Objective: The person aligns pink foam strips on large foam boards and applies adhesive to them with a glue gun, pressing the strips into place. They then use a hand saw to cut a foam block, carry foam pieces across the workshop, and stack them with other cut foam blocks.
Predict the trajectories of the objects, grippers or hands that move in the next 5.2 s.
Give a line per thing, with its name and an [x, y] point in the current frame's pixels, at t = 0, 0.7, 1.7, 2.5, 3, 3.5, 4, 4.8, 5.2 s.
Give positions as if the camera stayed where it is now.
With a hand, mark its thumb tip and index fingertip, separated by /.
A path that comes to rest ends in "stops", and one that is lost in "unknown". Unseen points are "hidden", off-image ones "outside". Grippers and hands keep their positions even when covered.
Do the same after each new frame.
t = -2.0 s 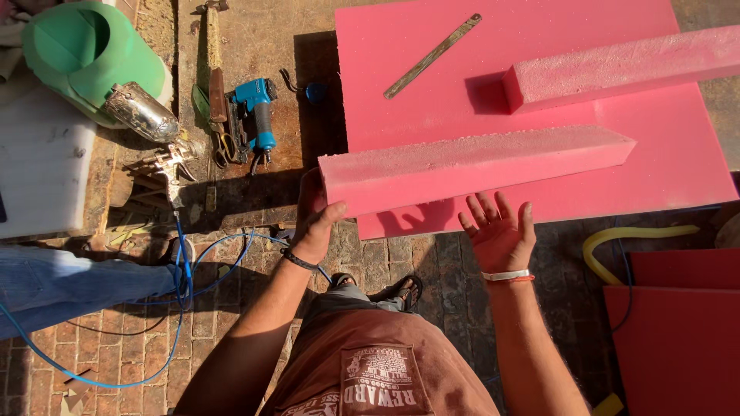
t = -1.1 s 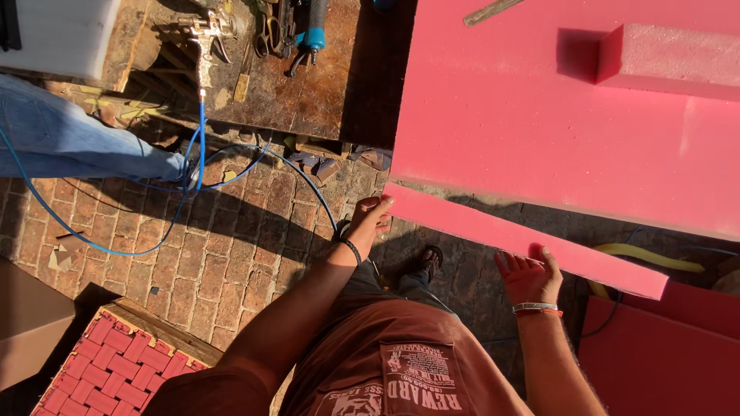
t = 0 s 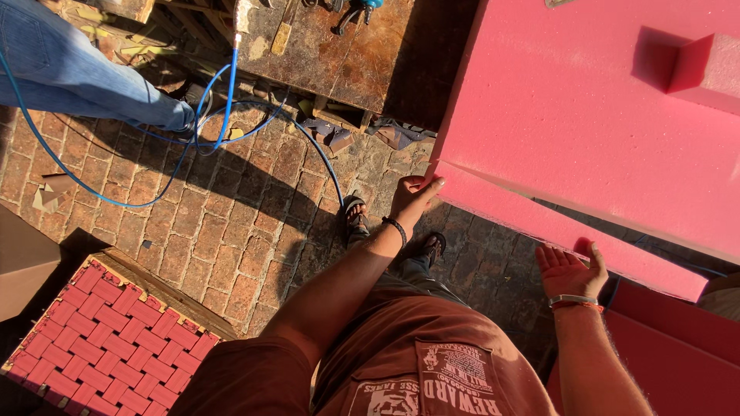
left hand: [442, 181]/[438, 185] [442, 181]/[439, 184] [416, 173]/[407, 184] [399, 162]/[387, 176] [482, 236]/[511, 181] [481, 220]/[515, 167] [541, 193]/[556, 144] [540, 204]/[556, 139] [546, 201]/[555, 138]
right hand: [594, 243]/[564, 240] [594, 241]/[572, 236] [579, 226]/[553, 226] [559, 217]/[536, 217] [552, 213]/[528, 217] [576, 223]/[549, 223] [611, 238]/[588, 246] [606, 240]/[583, 247] [608, 249]/[595, 252]

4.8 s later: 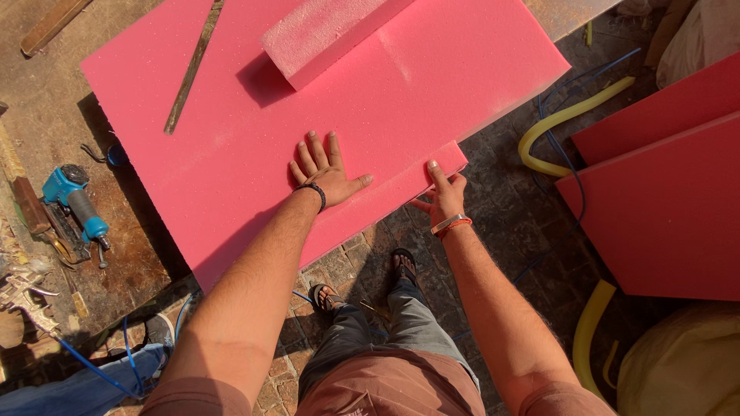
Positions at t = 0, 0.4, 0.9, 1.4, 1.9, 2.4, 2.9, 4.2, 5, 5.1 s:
pink foam strip: [345, 217] [341, 212] [318, 223] stops
pink foam strip: [349, 23] [349, 23] [349, 23] [349, 23] [349, 23] [349, 23] [349, 23] [349, 23] outside outside
left hand: [369, 182]/[329, 131] [371, 175]/[330, 130] [371, 161]/[335, 123] [278, 213]/[236, 182] [293, 205]/[259, 172] [300, 205]/[265, 166] [288, 208]/[254, 171] [324, 101]/[264, 58] [456, 113]/[447, 104] [477, 130]/[465, 121]
right hand: [431, 159]/[448, 167] [446, 160]/[454, 164] [369, 234]/[369, 234] [304, 263]/[306, 257] [295, 318]/[292, 318] [353, 332]/[379, 320] [371, 331]/[396, 312] [465, 178]/[456, 173] [675, 36]/[601, 26] [698, 50]/[614, 42]

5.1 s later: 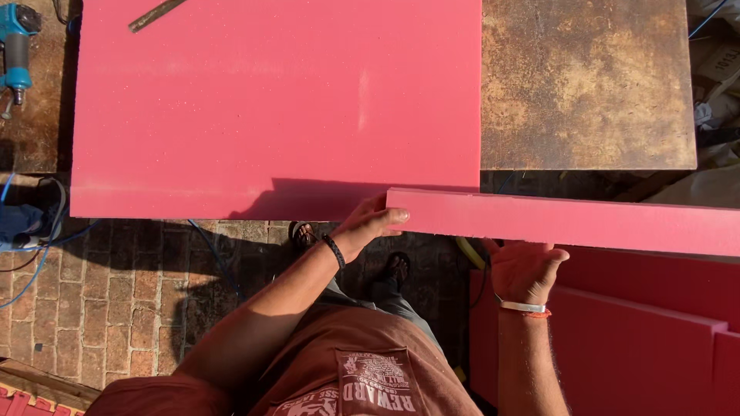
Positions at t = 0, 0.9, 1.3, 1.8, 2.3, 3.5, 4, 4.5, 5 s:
pink foam strip: [572, 223] [514, 230] [511, 224] [513, 225] [507, 225] [508, 222] [512, 224] [511, 223] [523, 218]
left hand: [404, 213]/[410, 196] [378, 218]/[377, 214] [373, 213]/[371, 213] [370, 212]/[369, 213] [368, 207]/[367, 212] [391, 170]/[373, 122] [395, 175]/[376, 115] [394, 173]/[374, 114] [389, 189]/[370, 115]
right hand: [569, 255]/[538, 209] [473, 228]/[464, 225] [470, 222]/[461, 220] [468, 224]/[459, 220] [465, 221]/[454, 215] [432, 219]/[433, 222] [396, 221]/[399, 216] [381, 203]/[380, 209] [430, 223]/[422, 224]

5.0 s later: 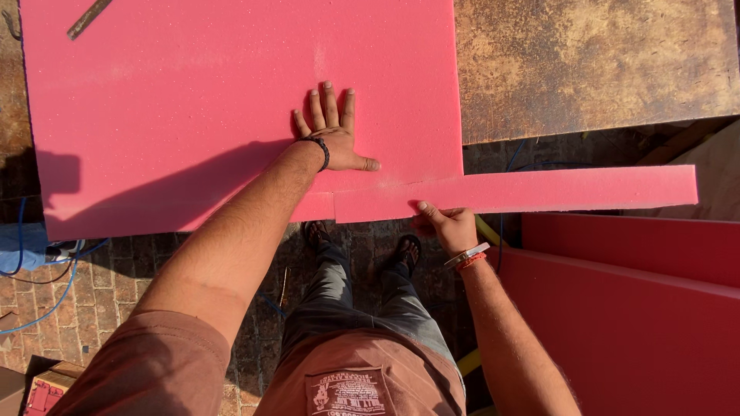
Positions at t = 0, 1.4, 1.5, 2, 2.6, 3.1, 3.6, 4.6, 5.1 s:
pink foam strip: [518, 192] [499, 200] stops
hacksaw blade: [91, 16] [91, 16] [91, 16] [91, 16] outside [336, 190] [468, 219] [455, 200] [455, 245]
left hand: [375, 171]/[347, 91] [374, 132]/[351, 80] [339, 119]/[326, 88] [107, 148]/[104, 140] [170, 34]/[161, 17] [317, 157]/[324, 154] [436, 175]/[452, 123] [417, 212]/[415, 147] [415, 211]/[415, 150]
right hand: [424, 204]/[417, 205] [336, 245]/[335, 229] [328, 229]/[326, 218] [193, 150]/[196, 144] [259, 162]/[270, 153] [403, 227]/[416, 202] [462, 283]/[477, 255] [448, 254]/[455, 224] [444, 287]/[452, 257]

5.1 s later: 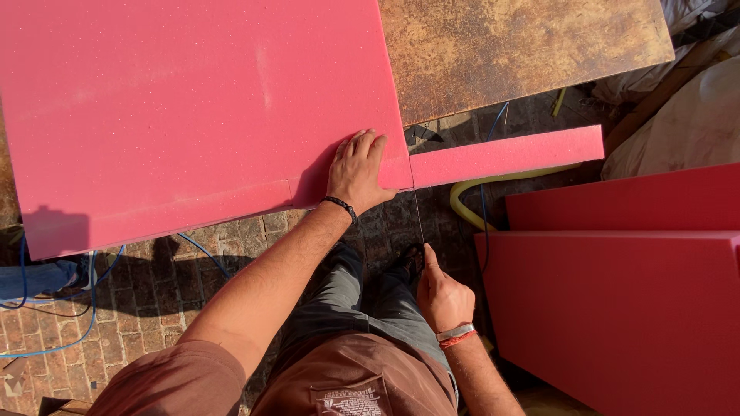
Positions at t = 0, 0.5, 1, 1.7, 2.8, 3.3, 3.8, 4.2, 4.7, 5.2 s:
pink foam strip: [453, 165] [454, 161] [467, 161] [489, 153] [512, 1] outside [514, 20] [501, 13] stops
hacksaw blade: [417, 210] [421, 218] [422, 233] [416, 212] [603, 160] [591, 121] [650, 123] [569, 84] [383, 84] [388, 110]
left hand: [389, 194]/[380, 135] [415, 193]/[416, 160] [423, 176]/[426, 177] [428, 165]/[423, 169] [460, 83]/[460, 81] outside [457, 109]/[453, 87] [449, 153]/[445, 145] [353, 192]/[349, 190] [291, 151]/[280, 136]
right hand: [425, 263]/[428, 232] [425, 273]/[427, 246] [418, 276]/[419, 245] [406, 242]/[408, 216] [541, 238]/[563, 214] [546, 211]/[561, 189] [596, 210]/[605, 186] [539, 176]/[542, 148] [408, 131]/[410, 128] [418, 141]/[426, 139]

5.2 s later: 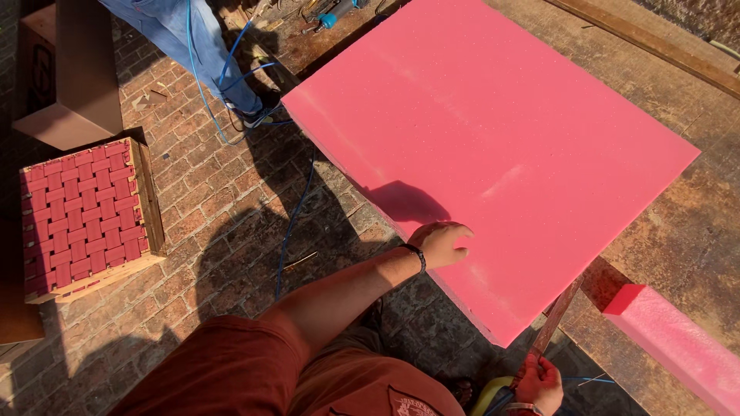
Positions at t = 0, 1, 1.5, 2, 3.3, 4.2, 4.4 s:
hacksaw blade: [555, 319] [591, 330] [591, 330] [591, 330] [591, 330] hidden hidden
left hand: [464, 252]/[468, 234] [486, 291]/[493, 226] [487, 287]/[492, 222] [478, 288]/[498, 231] [434, 264]/[470, 255] [339, 170]/[357, 126] [330, 155]/[348, 117]
right hand: [534, 344]/[540, 350] [471, 331]/[483, 323] [466, 327]/[467, 323] [464, 338]/[536, 338] [438, 294]/[490, 270] [395, 209]/[427, 183] [338, 185]/[378, 150]

